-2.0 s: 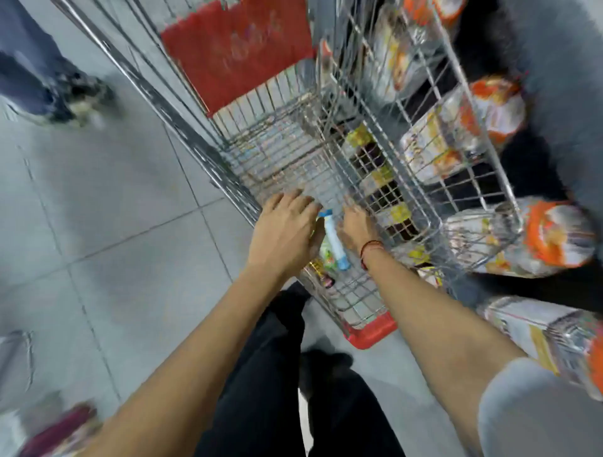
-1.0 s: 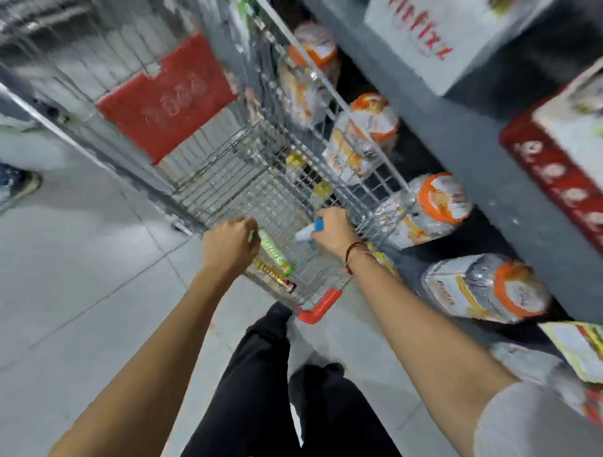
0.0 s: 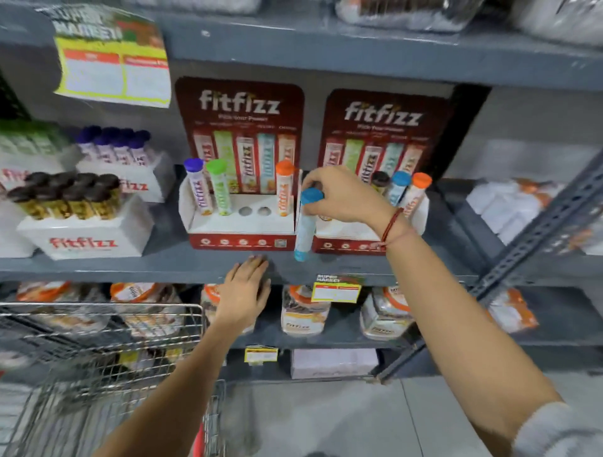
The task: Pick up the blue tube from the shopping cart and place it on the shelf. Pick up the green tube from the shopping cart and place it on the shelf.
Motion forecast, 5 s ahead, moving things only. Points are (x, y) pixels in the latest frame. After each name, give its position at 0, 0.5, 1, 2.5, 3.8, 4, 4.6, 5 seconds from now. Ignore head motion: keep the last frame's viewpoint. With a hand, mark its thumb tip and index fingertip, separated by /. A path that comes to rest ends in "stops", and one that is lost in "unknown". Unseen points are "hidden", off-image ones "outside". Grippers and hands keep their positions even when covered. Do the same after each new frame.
blue-capped tube: (306, 224) (290, 207) (272, 195) (261, 189) hidden hidden hidden hidden
green-capped tube: (171, 454) (171, 454) (171, 454) (171, 454) (171, 454) (171, 454) (165, 441) (149, 406)
left hand: (267, 281)/(263, 270) (265, 285)/(263, 267) (265, 287)/(264, 266) (236, 282)/(231, 262) outside outside outside outside
right hand: (304, 208)/(306, 196) (292, 194)/(285, 172) (259, 164)/(286, 162) (255, 166)/(273, 162) (148, 443)/(151, 441) outside/(107, 447) (135, 440)/(128, 430) (142, 408)/(134, 392)

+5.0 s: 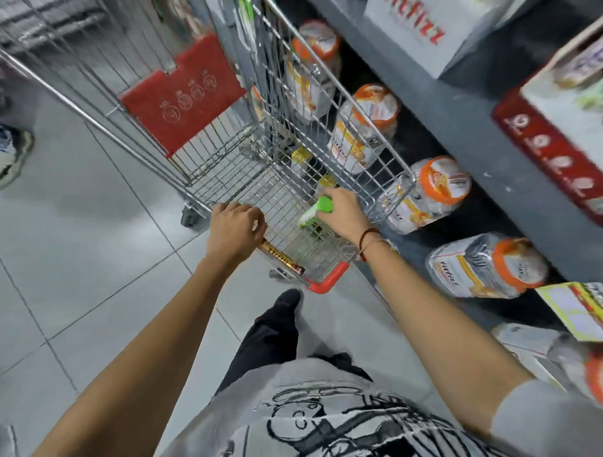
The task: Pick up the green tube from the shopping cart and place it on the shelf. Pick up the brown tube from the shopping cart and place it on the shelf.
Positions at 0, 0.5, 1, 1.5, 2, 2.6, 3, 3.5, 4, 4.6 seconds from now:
green-capped tube: (315, 212) (468, 166) outside outside outside outside outside outside outside outside
left hand: (261, 219)/(257, 223) (380, 178)/(388, 167) (531, 218)/(527, 204) (522, 223)/(526, 199) (558, 262)/(558, 238) (557, 262)/(562, 237) (557, 262)/(561, 238) (563, 244)/(596, 218) (393, 152)/(398, 146) (251, 192)/(253, 194)
right hand: (320, 212)/(321, 195) (520, 174)/(532, 138) outside outside outside outside outside outside (519, 134)/(524, 124) (293, 228)/(294, 228)

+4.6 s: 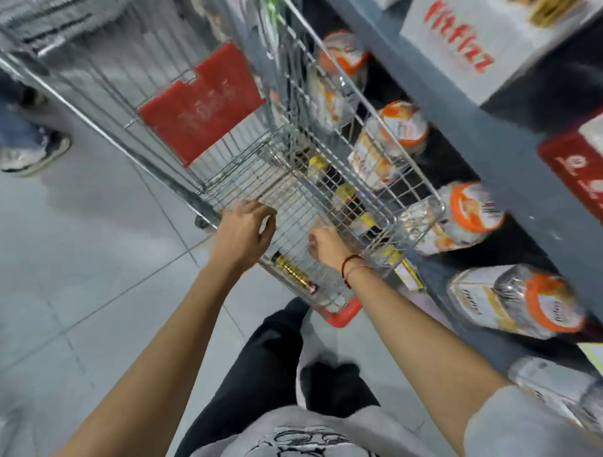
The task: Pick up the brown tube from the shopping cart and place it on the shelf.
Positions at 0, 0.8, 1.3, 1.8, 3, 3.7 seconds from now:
brown tube with dark cap: (295, 272) (298, 276) (333, 248) (584, 232) outside outside
left hand: (271, 218)/(272, 218) (260, 216)/(261, 214) (270, 225)/(273, 221) (458, 208)/(464, 199) (537, 252)/(551, 223) (545, 247)/(581, 219)
right hand: (311, 249)/(312, 249) (284, 260)/(281, 250) (331, 244)/(334, 234) outside outside outside

